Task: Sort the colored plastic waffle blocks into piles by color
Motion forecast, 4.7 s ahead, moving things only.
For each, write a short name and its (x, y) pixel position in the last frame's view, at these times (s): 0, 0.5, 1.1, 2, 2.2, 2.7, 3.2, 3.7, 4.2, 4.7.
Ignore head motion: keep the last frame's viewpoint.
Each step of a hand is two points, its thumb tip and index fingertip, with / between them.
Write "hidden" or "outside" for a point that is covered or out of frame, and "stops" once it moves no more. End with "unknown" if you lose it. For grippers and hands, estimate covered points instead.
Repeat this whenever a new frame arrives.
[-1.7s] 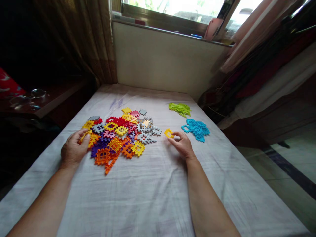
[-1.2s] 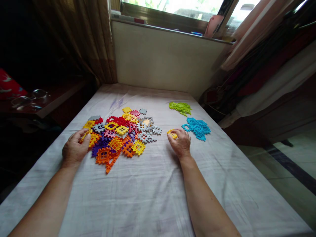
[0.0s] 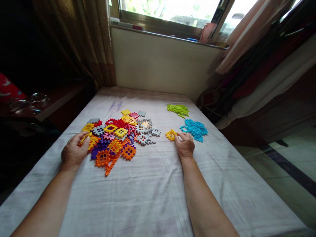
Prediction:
solid yellow waffle block: (145, 124) (145, 124) (146, 125) (169, 129) (171, 132) (163, 121) stops
yellow triangular waffle block: hidden hidden (139, 128) (139, 128) (139, 128) (139, 128) (139, 128) (139, 128) (136, 126) (161, 120)
right hand: (177, 135)/(176, 133) (149, 132)/(151, 126) (148, 131)/(147, 131) (170, 132)/(171, 126) (170, 139)/(171, 131) (162, 126)/(163, 121) (174, 124)/(176, 121) (157, 124)/(155, 121) (138, 130)/(136, 130) (165, 117)/(164, 116)

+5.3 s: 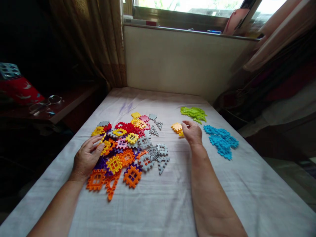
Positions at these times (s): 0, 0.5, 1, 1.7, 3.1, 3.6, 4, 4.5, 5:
yellow window waffle block: (115, 164) (115, 164) (113, 163) hidden (177, 129) hidden hidden hidden hidden
yellow square waffle block: (100, 140) (103, 140) (104, 141) (105, 140) (114, 145) (167, 125) (180, 128) hidden hidden
yellow square waffle block: (106, 147) (106, 147) (106, 147) (106, 147) hidden (103, 144) (104, 141) (109, 138) (130, 149)
left hand: (102, 144)/(102, 139) (101, 143)/(102, 138) (101, 144)/(102, 138) (102, 144)/(103, 138) (112, 147)/(114, 140) (106, 145)/(109, 139) (105, 146)/(105, 141) (109, 147)/(110, 142) (126, 159)/(131, 153)
right hand: (182, 124)/(181, 123) (123, 159)/(120, 149) (118, 167)/(118, 162) unknown

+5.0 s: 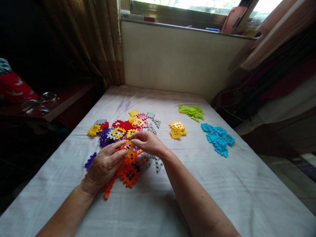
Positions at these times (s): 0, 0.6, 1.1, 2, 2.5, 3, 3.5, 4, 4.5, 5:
yellow square waffle block: (127, 147) (170, 126) (173, 128) (176, 127) hidden hidden hidden hidden hidden hidden
yellow cutout waffle block: (94, 130) (94, 130) (94, 130) (97, 127) (167, 128) (178, 129) hidden hidden hidden hidden
solid yellow waffle block: hidden hidden hidden hidden (99, 128) (99, 128) (101, 127) (102, 126) (109, 126) (119, 120)
left hand: (123, 157)/(128, 151) (107, 146)/(109, 139) (95, 139)/(91, 133) (100, 131)/(94, 125) (165, 134)/(165, 124) (176, 132)/(176, 122) (108, 124)/(105, 124) (100, 130)/(97, 126) (103, 129)/(103, 129) (112, 119)/(111, 118)
right hand: (130, 141)/(128, 144) (173, 125)/(172, 123) (179, 123)/(178, 124) (191, 132)/(188, 131) stops

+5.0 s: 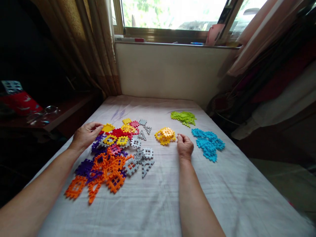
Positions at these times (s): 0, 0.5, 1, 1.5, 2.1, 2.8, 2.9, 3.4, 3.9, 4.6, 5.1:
solid yellow waffle block: (108, 128) (161, 129) (166, 130) (166, 130) (166, 130) hidden hidden hidden hidden hidden hidden
yellow round-hole waffle block: (110, 140) (110, 140) (110, 140) (110, 139) (132, 130) (171, 130) (162, 133) (162, 133) (162, 133) hidden hidden
yellow window waffle block: (122, 140) (122, 140) (122, 140) (122, 140) (122, 140) (122, 140) (122, 140) (122, 140) (124, 134) (163, 134) hidden
left hand: (102, 128)/(103, 127) (159, 126)/(156, 127) (150, 131)/(151, 131) (112, 142)/(110, 134) (132, 134)/(131, 125) (163, 137)/(164, 130) (156, 137)/(157, 131) (124, 144)/(125, 137) (124, 133)/(124, 133) (163, 140)/(163, 133) (120, 137)/(122, 131)
right hand: (179, 135)/(177, 135) (179, 135)/(176, 135) (179, 135)/(176, 135) (179, 135)/(176, 135) (178, 135)/(176, 135) (179, 135)/(176, 135) (179, 135)/(176, 135) (179, 135)/(176, 135) (179, 135)/(176, 135) (179, 135)/(176, 134) (155, 142)/(165, 129)

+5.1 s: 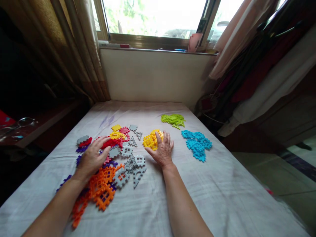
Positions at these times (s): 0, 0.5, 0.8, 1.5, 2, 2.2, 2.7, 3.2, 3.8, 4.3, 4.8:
pile of yellow waffle blocks: (152, 140) (149, 126) (148, 118) (145, 118) stops
yellow open-frame waffle block: (118, 136) (118, 136) (118, 136) (118, 136) (119, 135) (119, 135) (132, 123) hidden hidden hidden hidden
yellow cutout waffle block: hidden hidden hidden hidden hidden hidden (119, 137) (119, 137) (119, 136) (131, 125) hidden
left hand: (109, 146)/(110, 139) (76, 148)/(75, 144) (75, 149)/(75, 145) (76, 149)/(79, 147) stops
right hand: (147, 147)/(156, 133) (145, 131)/(150, 124) (145, 122)/(149, 117) (127, 133)/(125, 131) (119, 138)/(119, 130) (116, 140)/(117, 134) (134, 123)/(135, 124) unknown

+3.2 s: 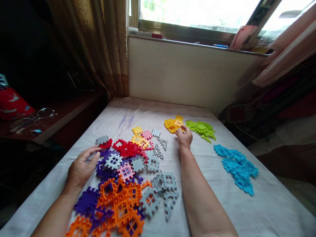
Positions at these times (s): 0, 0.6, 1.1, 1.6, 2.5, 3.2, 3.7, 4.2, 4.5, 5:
yellow cutout waffle block: (142, 142) (142, 141) (155, 130) hidden hidden hidden hidden hidden hidden hidden
yellow open-frame waffle block: (136, 139) (136, 139) (136, 139) (136, 139) (139, 141) (159, 132) (167, 128) (167, 129) hidden hidden
solid yellow waffle block: (137, 130) (137, 130) (137, 130) (137, 130) (137, 130) (137, 130) (137, 130) (136, 130) (153, 124) (171, 124)

